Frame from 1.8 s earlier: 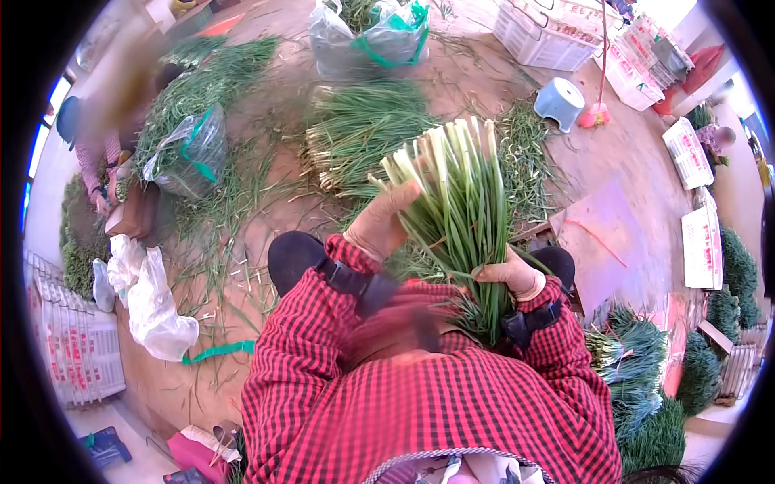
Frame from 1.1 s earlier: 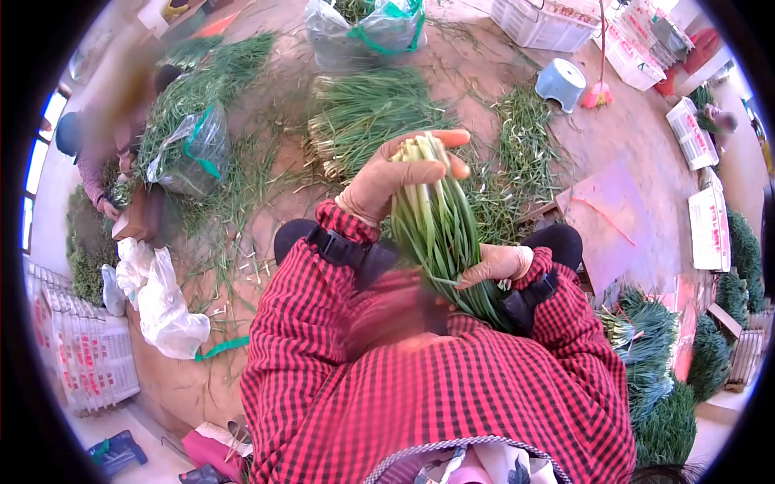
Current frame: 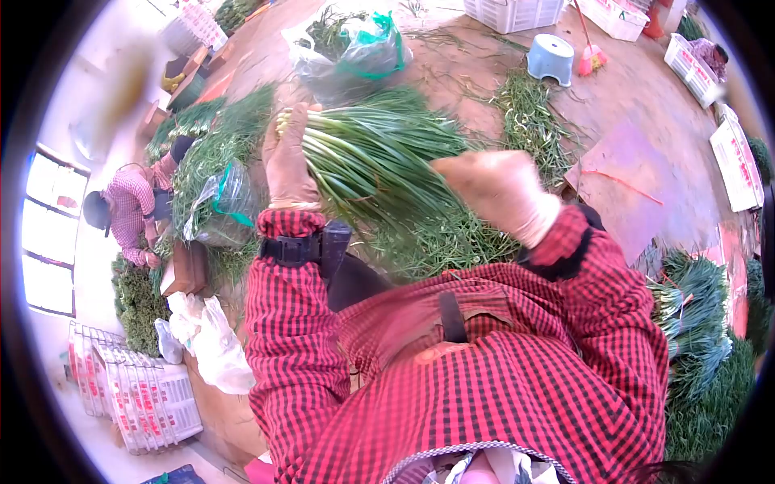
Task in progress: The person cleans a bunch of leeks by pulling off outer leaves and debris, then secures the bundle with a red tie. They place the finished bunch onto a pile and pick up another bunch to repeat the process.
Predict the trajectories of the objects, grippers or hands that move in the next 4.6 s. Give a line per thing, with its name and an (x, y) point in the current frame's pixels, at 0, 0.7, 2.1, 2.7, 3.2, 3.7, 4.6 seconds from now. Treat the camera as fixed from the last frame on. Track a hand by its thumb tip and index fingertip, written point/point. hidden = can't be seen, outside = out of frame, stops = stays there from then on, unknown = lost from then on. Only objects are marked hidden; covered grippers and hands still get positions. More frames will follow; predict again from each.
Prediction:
bunch of green leeks: (375, 157) (377, 179) (397, 216) (387, 188) (375, 178) (372, 192) (371, 205)
left hand: (301, 106)/(303, 107) (299, 119)/(305, 110) (376, 121)/(372, 118) (339, 111)/(336, 111) (320, 117)/(321, 112) (323, 126)/(324, 121) (326, 128)/(327, 126)
right hand: (454, 181)/(442, 169) (427, 189)/(423, 115) (403, 155)/(401, 149) (426, 184)/(416, 173) (406, 180)/(405, 190) (404, 181)/(396, 125) (394, 182)/(395, 170)

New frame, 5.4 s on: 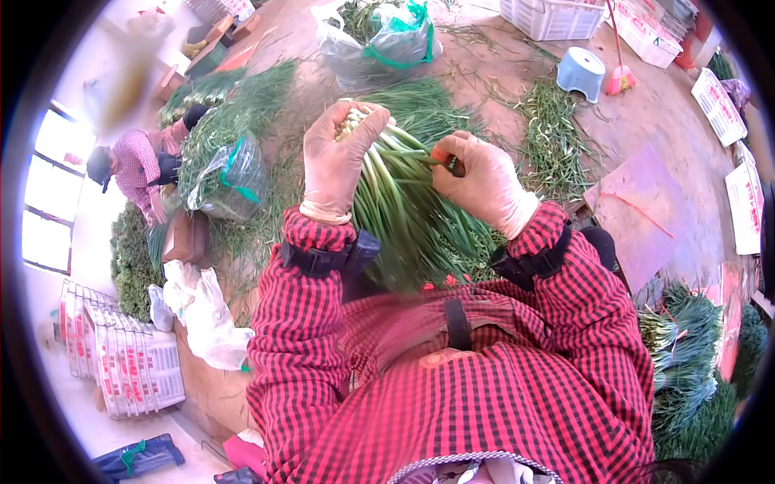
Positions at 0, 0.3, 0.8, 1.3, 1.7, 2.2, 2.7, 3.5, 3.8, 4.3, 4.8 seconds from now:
bunch of green leeks: (402, 203) (404, 203) (379, 180) (388, 210) (380, 206) (420, 172) (411, 223) (369, 178) (394, 214) (409, 197) (454, 235)
left hand: (383, 115)/(380, 112) (389, 115)/(386, 112) (334, 109)/(333, 103) (391, 131)/(389, 124) (380, 132)/(376, 123) (386, 86)/(386, 75) (397, 156)/(425, 110) (261, 174)/(270, 168) (322, 150)/(333, 147) (341, 137)/(348, 136) (409, 142)/(418, 148)
right hand: (437, 175)/(438, 163) (432, 171)/(428, 162) (482, 197)/(483, 185) (426, 169)/(425, 164) (489, 161)/(483, 119) (411, 205)/(425, 147) (434, 225)/(404, 233) (498, 159)/(496, 128) (425, 203)/(416, 170) (448, 202)/(447, 147) (454, 194)/(441, 152)

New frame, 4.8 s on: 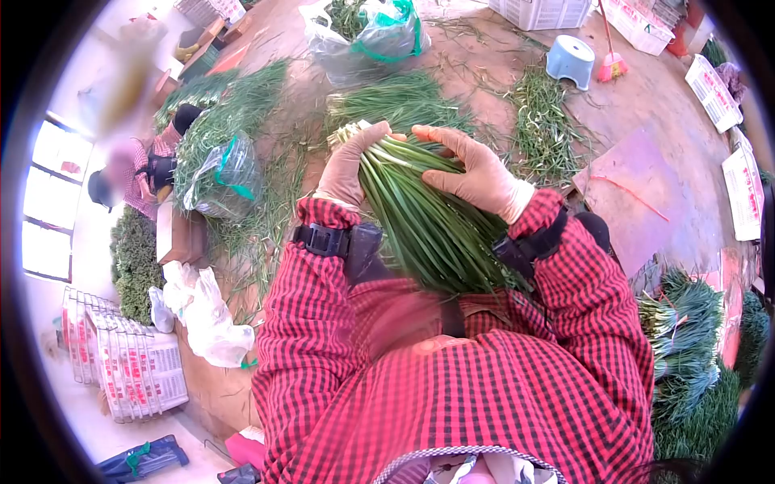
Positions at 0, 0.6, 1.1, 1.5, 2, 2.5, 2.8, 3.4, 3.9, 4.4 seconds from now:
bunch of green leeks: (424, 212) (408, 202) (417, 193) (389, 113) (477, 105) (656, 158) (636, 192) (623, 211) (621, 156) (621, 156)
bunch of green leeks: hidden hidden hidden hidden hidden hidden hidden hidden (384, 146) (368, 142)
left hand: (385, 128)/(395, 134) (343, 126)/(355, 132) (378, 111)/(388, 120) (259, 96)/(274, 93) (348, 49)/(354, 46) (655, 114)/(650, 105) (598, 207)/(599, 181) (471, 190)/(465, 192) (339, 198)/(352, 204) (338, 172)/(348, 167)
right hand: (430, 176)/(417, 136) (447, 164)/(443, 158) (439, 172)/(438, 169) (567, 165)/(566, 153) (546, 131)/(593, 61) (658, 163)/(676, 124) (633, 180)/(649, 162) (588, 149)/(590, 124) (387, 155)/(377, 139) (360, 172)/(344, 152)

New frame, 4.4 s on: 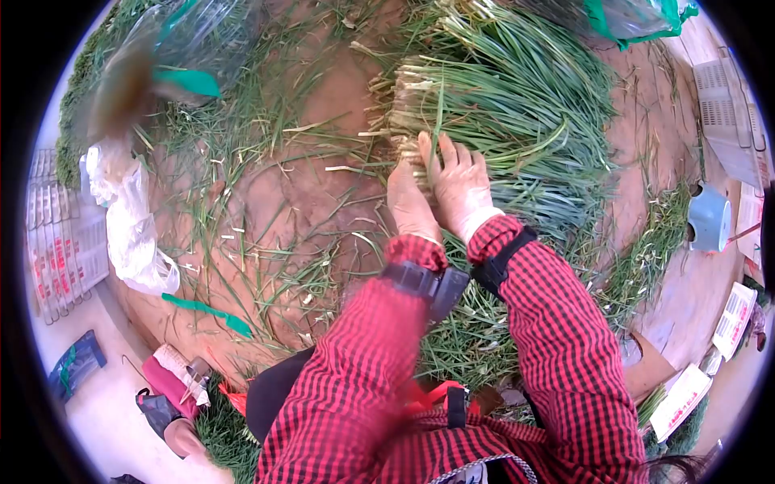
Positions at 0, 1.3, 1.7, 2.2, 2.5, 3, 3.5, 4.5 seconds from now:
bunch of green leeks: (499, 188) (519, 223) (530, 211) (571, 231) (667, 294) (626, 350) (636, 320) outside
left hand: (392, 164)/(413, 155) (406, 209)/(427, 203) (427, 194)/(449, 190) (452, 152)/(443, 131) (473, 156)/(449, 143) (653, 342)/(651, 320) (617, 283)/(640, 299) outside
right hand: (431, 190)/(429, 133) (462, 236)/(450, 205) (479, 206)/(487, 190) (575, 214)/(587, 180) unknown

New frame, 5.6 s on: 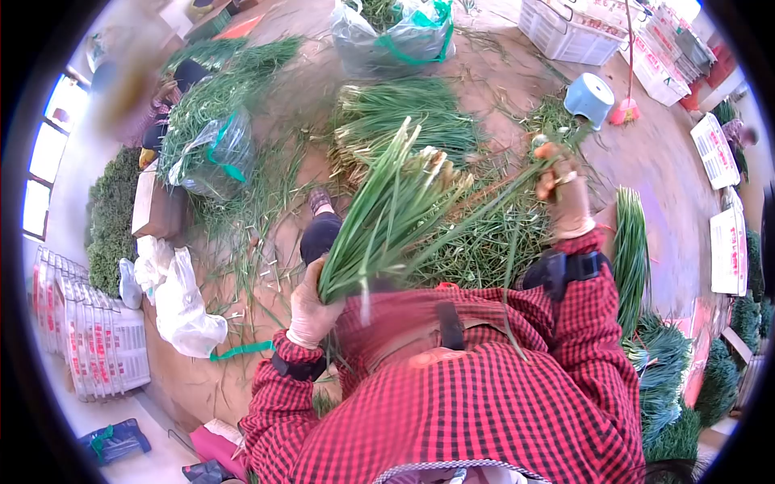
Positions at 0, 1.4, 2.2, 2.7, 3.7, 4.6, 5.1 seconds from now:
bunch of green leeks: (381, 224) (370, 251) (374, 254) (367, 252) (352, 262) (362, 273) (365, 278)
left hand: (343, 289)/(329, 256) (321, 295)/(321, 272) (312, 279)/(319, 252) (309, 277)/(312, 252) (315, 301)/(305, 264) (310, 292)/(309, 270) (309, 288)/(312, 272)
right hand: (534, 163)/(526, 153) (544, 229)/(544, 209) (495, 233)/(494, 231) (452, 226)/(445, 234) (398, 242)/(401, 236) (401, 228)/(403, 230) (418, 261)/(421, 257)

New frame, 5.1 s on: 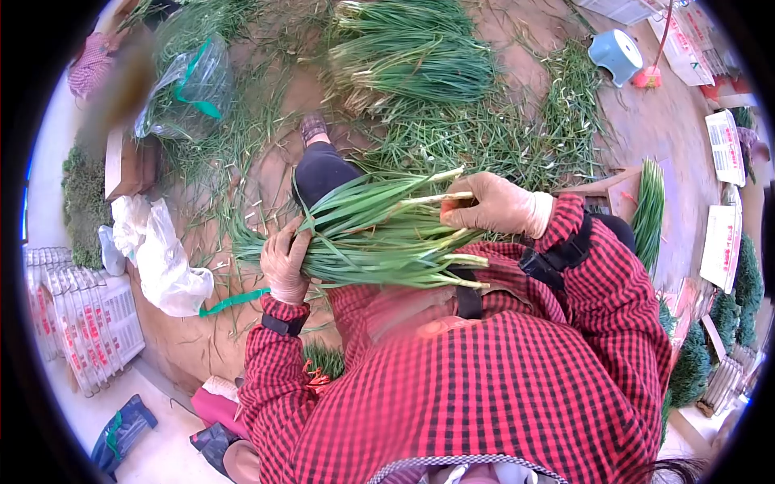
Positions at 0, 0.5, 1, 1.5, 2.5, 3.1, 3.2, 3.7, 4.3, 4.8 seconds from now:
bunch of green leeks: (373, 232) (374, 232) (370, 231) (371, 230) (381, 235) (387, 237) (391, 236) (440, 222) (432, 212) (436, 228)
left hand: (305, 246)/(308, 229) (303, 247)/(312, 225) (303, 249)/(311, 223) (308, 250)/(313, 223) (308, 248)/(315, 224) (319, 252)/(322, 222) (323, 256)/(327, 219) (366, 303)/(372, 247) (388, 300)/(392, 255) (394, 299)/(396, 271)
right hand: (447, 222)/(448, 214) (545, 166)/(542, 152) (427, 204)/(423, 201) (443, 210)/(437, 203) (554, 153)/(557, 122) (421, 180)/(416, 170) (430, 182)/(424, 175) (555, 135)/(552, 117) (526, 155)/(515, 153) (514, 202)/(507, 177)

